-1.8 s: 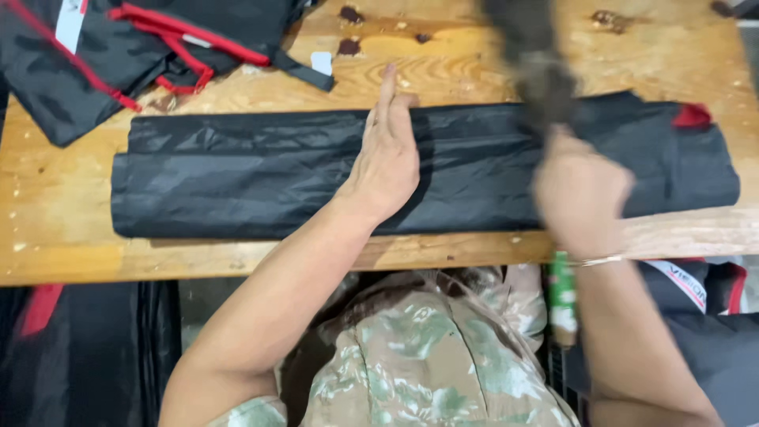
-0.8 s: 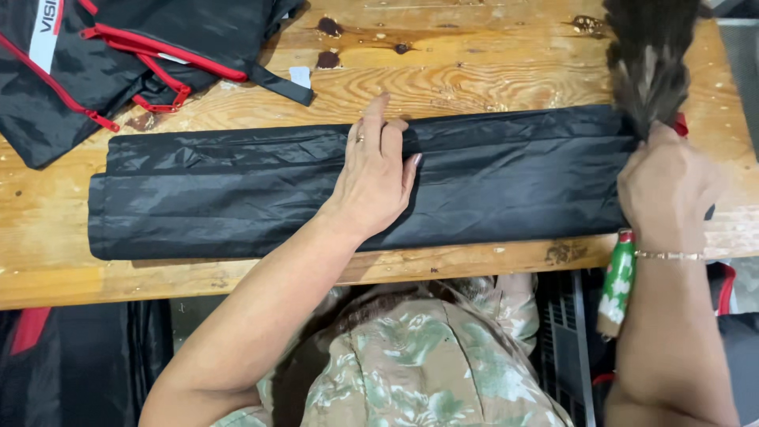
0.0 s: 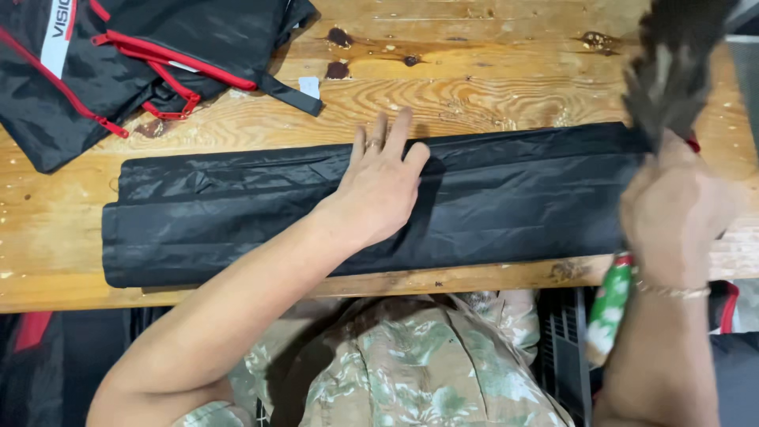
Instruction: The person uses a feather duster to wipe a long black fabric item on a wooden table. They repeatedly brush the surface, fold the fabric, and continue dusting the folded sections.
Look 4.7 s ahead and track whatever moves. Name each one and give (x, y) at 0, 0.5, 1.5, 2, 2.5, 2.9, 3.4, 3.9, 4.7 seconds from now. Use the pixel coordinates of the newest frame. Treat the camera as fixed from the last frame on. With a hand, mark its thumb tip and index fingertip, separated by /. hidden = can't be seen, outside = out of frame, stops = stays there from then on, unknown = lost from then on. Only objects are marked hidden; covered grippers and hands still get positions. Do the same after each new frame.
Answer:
feather duster with green handle: (658, 128) (573, 130) (627, 137) (504, 160) (605, 132) (532, 145) (519, 137) (503, 136) (509, 136)
long folded black fabric: (406, 205) (407, 207) (366, 204) (338, 211) (322, 208) (421, 205) (487, 197) (500, 195) (526, 193)
left hand: (410, 180)/(414, 162) (415, 173)/(405, 117) (464, 178)/(453, 118) (426, 186)/(432, 132) (433, 172)/(436, 129) (466, 167)/(455, 137) (388, 157)/(374, 131) (366, 160)/(365, 141) (407, 191)/(382, 154)
right hand: (650, 157)/(660, 140) (581, 172)/(581, 160) (625, 168)/(629, 150) (524, 197)/(524, 180) (608, 170)/(618, 135) (540, 188)/(537, 163) (535, 176)/(547, 156) (522, 193)/(515, 159) (521, 176)/(519, 148)

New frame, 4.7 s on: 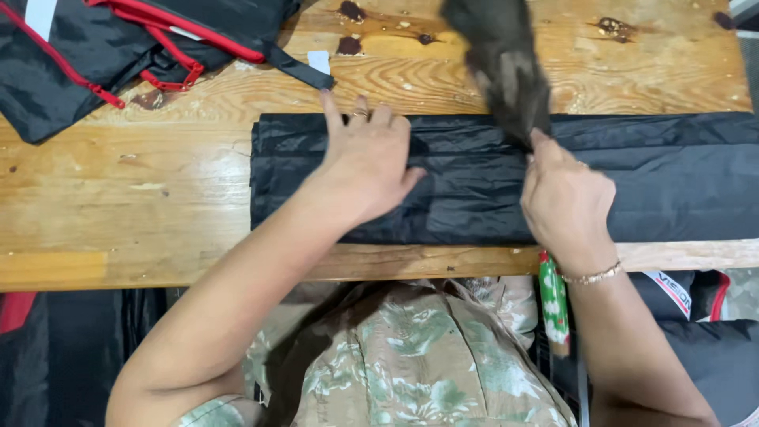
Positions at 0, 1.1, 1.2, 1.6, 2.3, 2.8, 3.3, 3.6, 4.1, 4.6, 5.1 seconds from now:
feather duster with green handle: (525, 121) (576, 108) (587, 107) (531, 127) (437, 197) (511, 174) (539, 168) (463, 208) (490, 215) (540, 172) (566, 162)
long folded black fabric: (543, 179) (545, 180) (547, 181) (543, 180) (542, 180) (545, 173) (551, 178) (550, 173) (553, 174) (555, 175) (563, 176)
left hand: (421, 174)/(397, 136) (364, 148)/(372, 127) (367, 146)/(374, 124) (365, 146)/(374, 124) (369, 151)/(375, 126) (371, 151)/(379, 124) (425, 174)/(389, 144) (401, 162)/(384, 140) (398, 143)/(381, 133) stops
right hand: (536, 162)/(534, 134) (579, 146)/(599, 142) (596, 148)/(618, 146) (552, 174)/(550, 133) (473, 251)/(451, 195) (539, 220)/(527, 162) (545, 204)/(548, 162) (491, 254)/(477, 207) (525, 267)/(516, 215) (560, 216)/(559, 173) (573, 199)/(577, 156)

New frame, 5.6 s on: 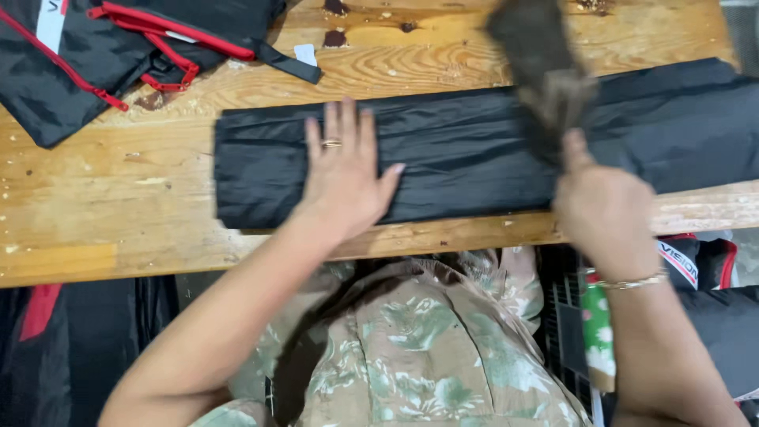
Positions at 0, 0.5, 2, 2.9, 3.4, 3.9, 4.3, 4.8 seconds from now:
feather duster with green handle: (560, 133) (495, 158) (588, 136) (535, 119) (652, 130) (565, 140) (396, 182) (583, 152)
long folded black fabric: (503, 149) (478, 156) (397, 168) (421, 161) (538, 167) stops
left hand: (403, 165)/(365, 110) (446, 154)/(421, 95) (471, 142)/(452, 100) (497, 137)/(480, 92) (423, 145)/(396, 112) (389, 112)/(368, 78) (366, 96)/(344, 66) (405, 112)/(382, 83)
right hand: (572, 178)/(573, 134) (518, 210)/(512, 156) (597, 181)/(599, 143) (542, 165)/(551, 118) (640, 164)/(662, 132) (573, 186)/(576, 146) (425, 233)/(401, 185) (585, 208)/(590, 162)

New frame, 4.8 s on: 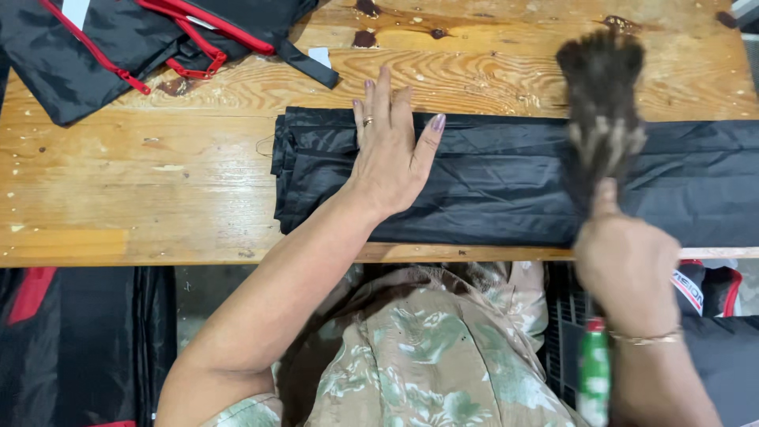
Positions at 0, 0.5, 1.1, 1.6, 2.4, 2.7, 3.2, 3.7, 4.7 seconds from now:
feather duster with green handle: (602, 172) (561, 151) (494, 159) (666, 157) (555, 151) (536, 155) (473, 174) (567, 142) (534, 100)
left hand: (438, 120)/(411, 89) (432, 147)/(402, 111) (418, 146)/(380, 117) (399, 155)/(383, 130) (446, 148)/(417, 117) (434, 148)/(418, 121) (423, 162)/(413, 113) (406, 134)/(409, 120) (390, 193)/(399, 144)
right hand: (602, 227)/(608, 182) (564, 196)/(569, 156) (515, 205)/(507, 168) (655, 196)/(668, 164) (568, 196)/(566, 159) (553, 202)/(549, 161) (498, 224)/(486, 184) (577, 192)/(578, 150) (584, 135)/(561, 102)

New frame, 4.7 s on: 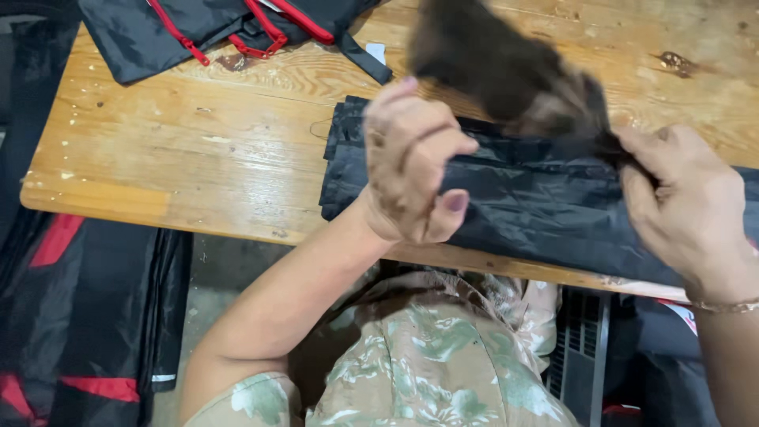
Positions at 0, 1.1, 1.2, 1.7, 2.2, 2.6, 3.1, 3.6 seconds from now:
feather duster with green handle: (587, 125) (560, 200) (571, 199) (547, 181) (640, 182) (575, 172) (498, 169) (560, 159)
long folded black fabric: (599, 208) (619, 190) (617, 190) (607, 188) (597, 188) (595, 186) stops
left hand: (459, 195)/(466, 149) (469, 127)/(450, 96) (457, 141)/(451, 110) (485, 149)/(481, 91) (471, 152)/(461, 94) (461, 151)/(448, 89) (455, 156)/(437, 90) (462, 151)/(451, 94)
right hand: (633, 166)/(615, 130) (590, 240)/(586, 208) (601, 234)/(592, 211) (573, 223)/(571, 204) (652, 228)/(649, 215) (602, 224)/(598, 195) (533, 214)/(525, 180) (579, 216)/(583, 189)

